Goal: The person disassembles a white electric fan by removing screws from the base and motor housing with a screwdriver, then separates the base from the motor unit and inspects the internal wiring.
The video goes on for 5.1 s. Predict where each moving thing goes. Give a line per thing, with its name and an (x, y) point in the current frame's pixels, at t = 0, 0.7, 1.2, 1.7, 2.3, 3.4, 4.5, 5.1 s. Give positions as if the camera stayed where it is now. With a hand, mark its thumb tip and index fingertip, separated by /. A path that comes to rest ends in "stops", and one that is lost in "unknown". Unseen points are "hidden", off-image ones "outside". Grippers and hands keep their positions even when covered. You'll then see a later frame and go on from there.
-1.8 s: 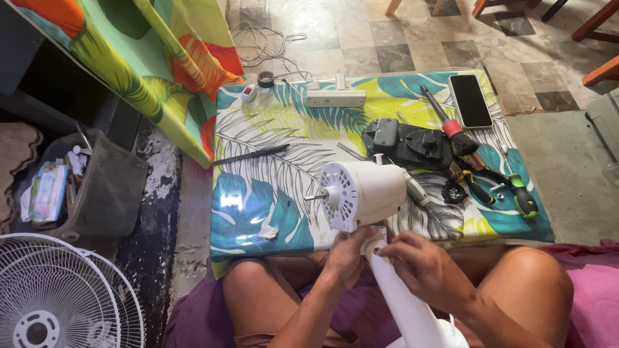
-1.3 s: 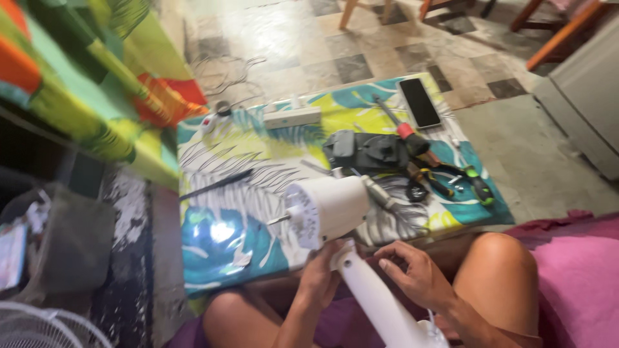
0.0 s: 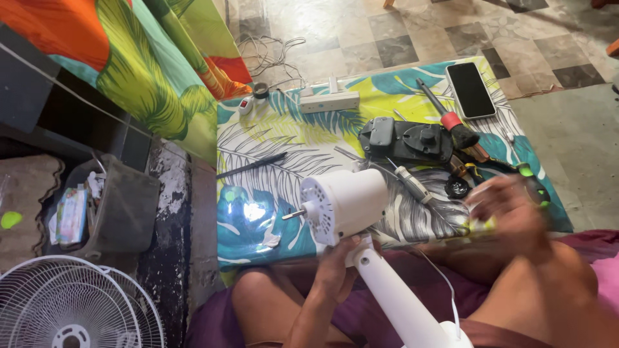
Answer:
white electric fan body: (363, 249) (373, 247) (373, 247) (375, 247) (378, 247) (379, 248) (385, 248) (376, 259)
left hand: (355, 240)/(363, 232) (363, 239)/(367, 225) (363, 238)/(368, 228) (363, 239)/(368, 226) (366, 238)/(372, 225) (365, 238)/(370, 226) (372, 241)/(379, 232) (370, 250)/(375, 235)
right hand: (479, 196)/(475, 193) (392, 241)/(389, 235) (387, 238)/(380, 237) (384, 243)/(375, 243) (387, 246)/(376, 240) (393, 248)/(380, 243) (404, 236)/(388, 247) (427, 247)/(421, 244)

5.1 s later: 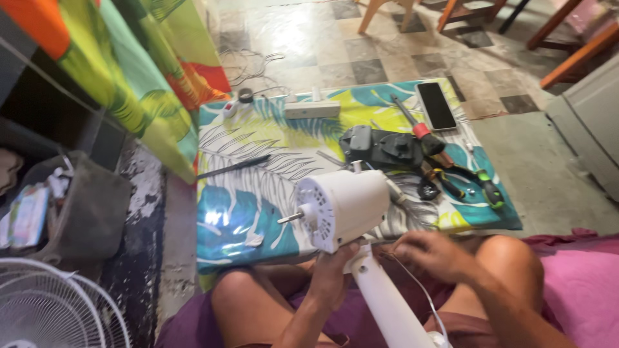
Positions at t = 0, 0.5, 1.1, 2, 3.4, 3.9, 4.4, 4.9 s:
white electric fan body: (360, 257) (361, 257) (360, 260) (364, 261) (396, 240) (373, 190) (335, 193) (321, 207)
left hand: (355, 248)/(359, 235) (355, 246)/(362, 239) (356, 248)/(362, 239) (358, 250)/(363, 238) (385, 226)/(395, 202) (358, 169)/(369, 161) (333, 176)/(337, 160) (317, 188)/(326, 178)
right hand: (404, 250)/(398, 248) (471, 199)/(470, 191) (472, 197)/(479, 186) (376, 253)/(361, 256) (401, 291)/(375, 265) (356, 221)/(377, 187) (326, 231)/(354, 169) (332, 233)/(333, 199)

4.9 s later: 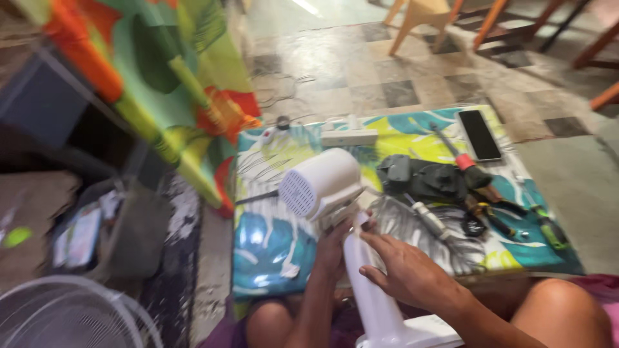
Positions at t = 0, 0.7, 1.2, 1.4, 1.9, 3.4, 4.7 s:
grey-handled screwdriver: (426, 217) (431, 216) (397, 219) (390, 215) (390, 220) (384, 222) (421, 206)
right hand: (368, 272)/(368, 234) (435, 226)/(441, 208) (399, 216)/(413, 200) (388, 214)/(401, 199) (388, 221)/(401, 204) (391, 231)/(382, 200) (440, 201)/(438, 185)

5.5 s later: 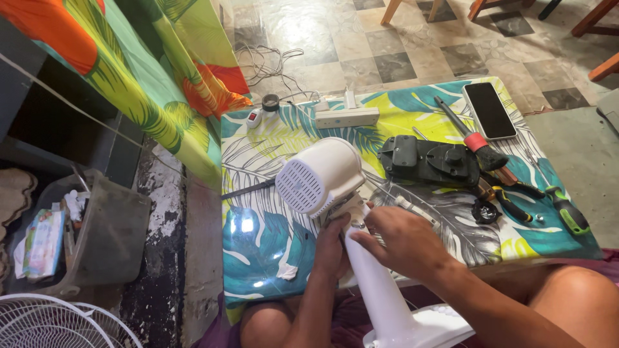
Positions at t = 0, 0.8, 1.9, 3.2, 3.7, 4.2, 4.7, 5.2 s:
white electric fan body: (356, 237) (352, 227) (346, 223) (355, 240) (357, 242) (370, 212) (372, 221) (370, 241)
left hand: (345, 218)/(354, 206) (342, 218)/(358, 204) (323, 216)/(348, 196) (355, 224)/(357, 209) (372, 234)/(349, 227) (385, 219)/(340, 210) (383, 209)/(325, 216) (327, 209)/(348, 195)
right hand: (359, 238)/(373, 226) (380, 227)/(385, 219) (404, 222)/(405, 215) (370, 310)/(376, 237) (373, 302)/(380, 236) (365, 275)/(362, 243) (372, 252)/(358, 247) (379, 272)/(362, 232)

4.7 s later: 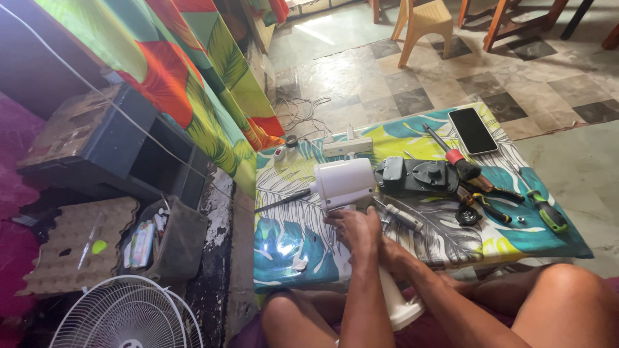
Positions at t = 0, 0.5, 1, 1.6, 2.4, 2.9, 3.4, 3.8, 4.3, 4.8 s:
white electric fan body: (362, 217) (355, 230) (353, 229) (350, 225) (346, 219) (343, 222) (341, 244) (351, 266) (361, 278) (357, 281)
left hand: (370, 207)/(325, 215) (318, 206)/(336, 196) (342, 229)/(343, 220) (333, 220)/(342, 211) (326, 207)/(348, 201) (311, 214)/(345, 204) (327, 242)/(346, 227) (344, 263)/(358, 247) (356, 279)/(368, 260) (355, 283)/(370, 266)
right hand: (360, 241)/(354, 240) (360, 253)/(353, 226) (362, 252)/(350, 229) (356, 244)/(351, 222) (362, 231)/(364, 195) (371, 268)/(374, 210) (369, 295)/(367, 227) (375, 318)/(368, 246) (357, 224)/(357, 203) (316, 231)/(305, 210)

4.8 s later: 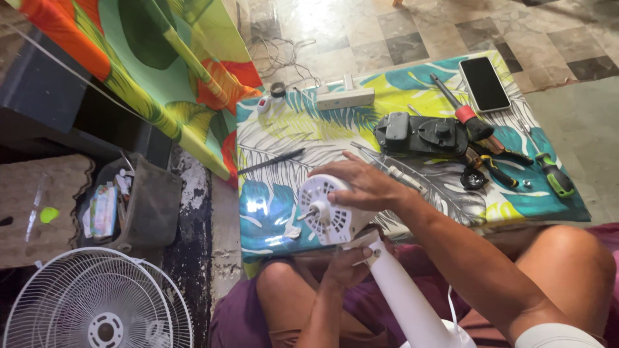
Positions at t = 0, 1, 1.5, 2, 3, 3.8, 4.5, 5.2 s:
white electric fan body: (371, 251) (363, 250) (362, 250) (367, 251) (356, 144) (369, 152) (360, 138) (365, 136)
left hand: (367, 253)/(382, 235) (345, 243)/(366, 226) (355, 244)/(369, 227) (354, 238)/(358, 227) (368, 127)/(361, 116) (386, 120)/(380, 111) (369, 106)/(364, 101) (376, 101)/(374, 97)
right hand: (329, 199)/(312, 174) (388, 246)/(393, 209) (383, 301)/(371, 246) (383, 300)/(376, 269) (346, 185)/(355, 138) (354, 181)/(356, 138) (351, 175)/(349, 128) (356, 173)/(347, 132)

